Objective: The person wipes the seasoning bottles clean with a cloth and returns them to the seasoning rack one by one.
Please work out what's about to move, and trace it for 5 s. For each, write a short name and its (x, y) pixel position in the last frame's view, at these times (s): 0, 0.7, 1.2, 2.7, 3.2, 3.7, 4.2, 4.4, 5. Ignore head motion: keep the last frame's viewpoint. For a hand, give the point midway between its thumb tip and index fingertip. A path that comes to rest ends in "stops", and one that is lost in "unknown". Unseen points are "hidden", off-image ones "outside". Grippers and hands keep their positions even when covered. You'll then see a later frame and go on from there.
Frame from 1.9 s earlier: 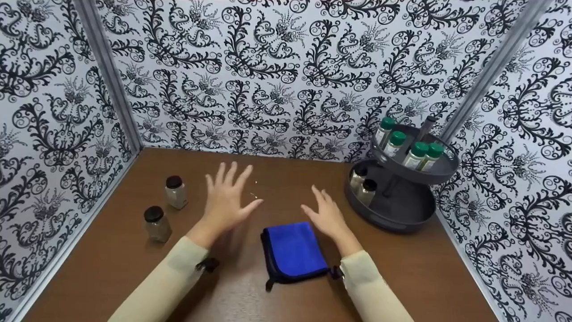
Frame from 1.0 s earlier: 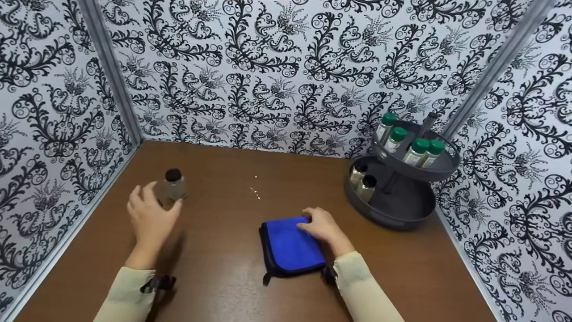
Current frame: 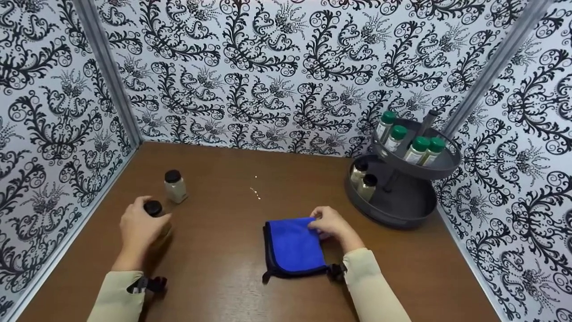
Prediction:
black-capped glass seasoning bottle: (157, 220) (161, 216) (162, 214) (280, 194) (287, 203) stops
blue cloth with black trim: (295, 246) (289, 228) (290, 224) (315, 191) (312, 191) (303, 194) (298, 198) stops
left hand: (162, 208) (162, 214) (167, 219) (282, 202) (290, 210) stops
right hand: (311, 228) (315, 218) (315, 212) (329, 190) (319, 195) (308, 200) stops

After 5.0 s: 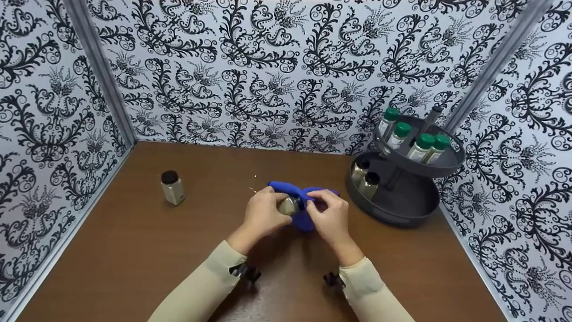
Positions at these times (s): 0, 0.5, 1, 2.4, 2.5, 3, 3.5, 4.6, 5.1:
blue cloth with black trim: (302, 198) (300, 212) (299, 206) (297, 215) (298, 216) (296, 216) (303, 194) (300, 221) (302, 199)

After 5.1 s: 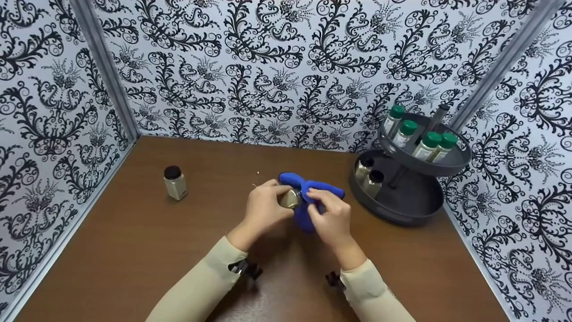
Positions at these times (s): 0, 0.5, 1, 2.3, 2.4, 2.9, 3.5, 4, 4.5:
black-capped glass seasoning bottle: (290, 199) (295, 201) (297, 196) (291, 188) (290, 187) (300, 196) (293, 189) (300, 197) (291, 189)
blue cloth with black trim: (306, 197) (310, 216) (307, 208) (290, 223) (285, 226) (316, 194) (289, 225) (315, 198) (287, 227)
left hand: (294, 204) (300, 207) (302, 202) (297, 193) (296, 191) (305, 200) (299, 194) (306, 203) (298, 194)
right hand: (311, 201) (320, 198) (319, 193) (304, 205) (301, 207) (321, 195) (305, 206) (321, 196) (305, 210)

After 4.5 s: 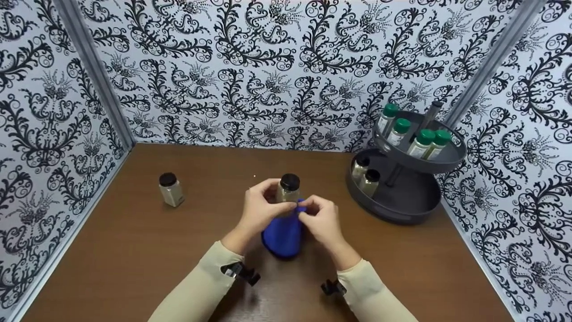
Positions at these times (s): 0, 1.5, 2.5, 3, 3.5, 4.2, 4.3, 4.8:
black-capped glass seasoning bottle: (287, 191) (288, 192) (297, 199) (291, 193) (299, 201) (292, 195) stops
blue cloth with black trim: (284, 230) (287, 230) (305, 217) (293, 227) (312, 201) (293, 229) (300, 221) (304, 213)
left hand: (294, 197) (295, 196) (303, 203) (297, 197) (305, 207) (298, 198) stops
right hand: (301, 212) (302, 212) (314, 202) (306, 206) (319, 198) (307, 207) (313, 202) (312, 205)

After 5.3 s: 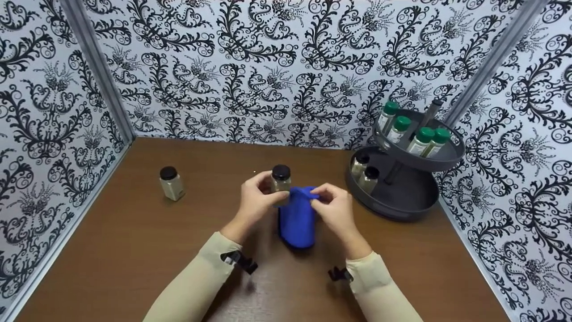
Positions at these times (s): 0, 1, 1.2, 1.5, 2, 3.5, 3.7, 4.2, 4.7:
black-capped glass seasoning bottle: (281, 183) (271, 194) (273, 198) (274, 199) (274, 199) (278, 199) (279, 196) (297, 198) (301, 196)
blue cloth with black trim: (298, 216) (326, 212) (326, 212) (326, 212) (326, 212) (317, 211) (316, 211) (317, 194) (310, 215)
left hand: (287, 187) (275, 197) (275, 201) (275, 202) (277, 196) (281, 203) (284, 199) (300, 203) (304, 201)
right hand: (312, 200) (339, 192) (340, 192) (340, 192) (340, 191) (335, 191) (335, 190) (334, 184) (318, 196)

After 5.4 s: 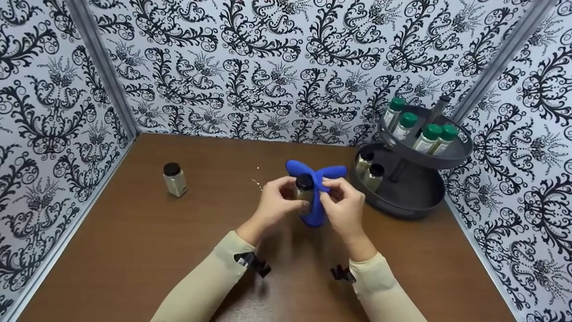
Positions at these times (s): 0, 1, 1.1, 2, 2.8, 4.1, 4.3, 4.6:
black-capped glass seasoning bottle: (303, 192) (304, 193) (302, 192) (305, 193) (295, 182) (297, 186) (297, 186) (301, 190)
blue cloth with black trim: (316, 190) (317, 192) (314, 194) (322, 192) (297, 221) (302, 217) (299, 217) (311, 207)
left hand: (308, 196) (309, 196) (307, 194) (308, 195) (299, 185) (302, 188) (301, 188) (305, 192)
right hand: (323, 191) (325, 188) (321, 190) (329, 186) (311, 200) (312, 196) (310, 197) (319, 192)

